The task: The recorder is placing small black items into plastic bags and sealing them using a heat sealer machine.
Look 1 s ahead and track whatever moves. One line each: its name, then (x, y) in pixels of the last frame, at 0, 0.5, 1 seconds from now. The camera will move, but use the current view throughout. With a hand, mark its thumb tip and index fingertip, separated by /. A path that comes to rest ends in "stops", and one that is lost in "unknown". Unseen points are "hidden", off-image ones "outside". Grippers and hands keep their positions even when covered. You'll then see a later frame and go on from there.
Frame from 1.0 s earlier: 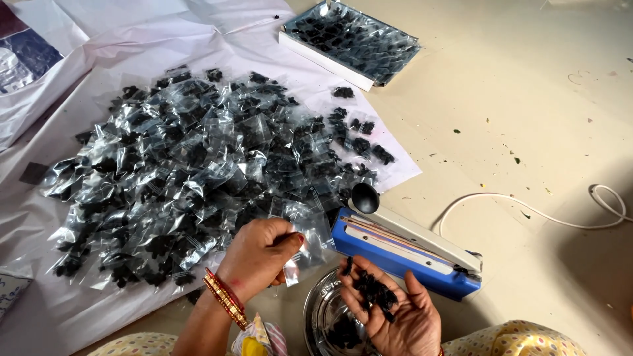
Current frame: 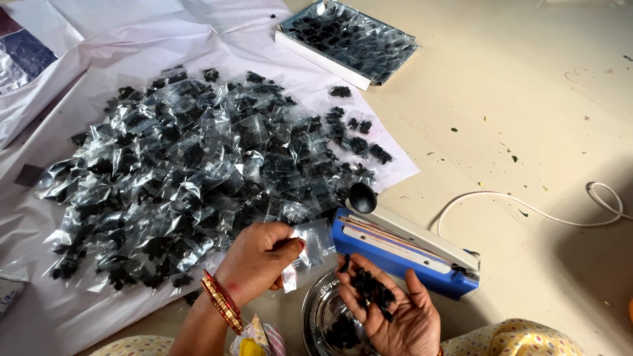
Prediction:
small clear empty plastic bag: (309, 252) (360, 344) (365, 345)
left hand: (302, 242)/(291, 264) (334, 336)/(333, 342) (345, 355)/outside

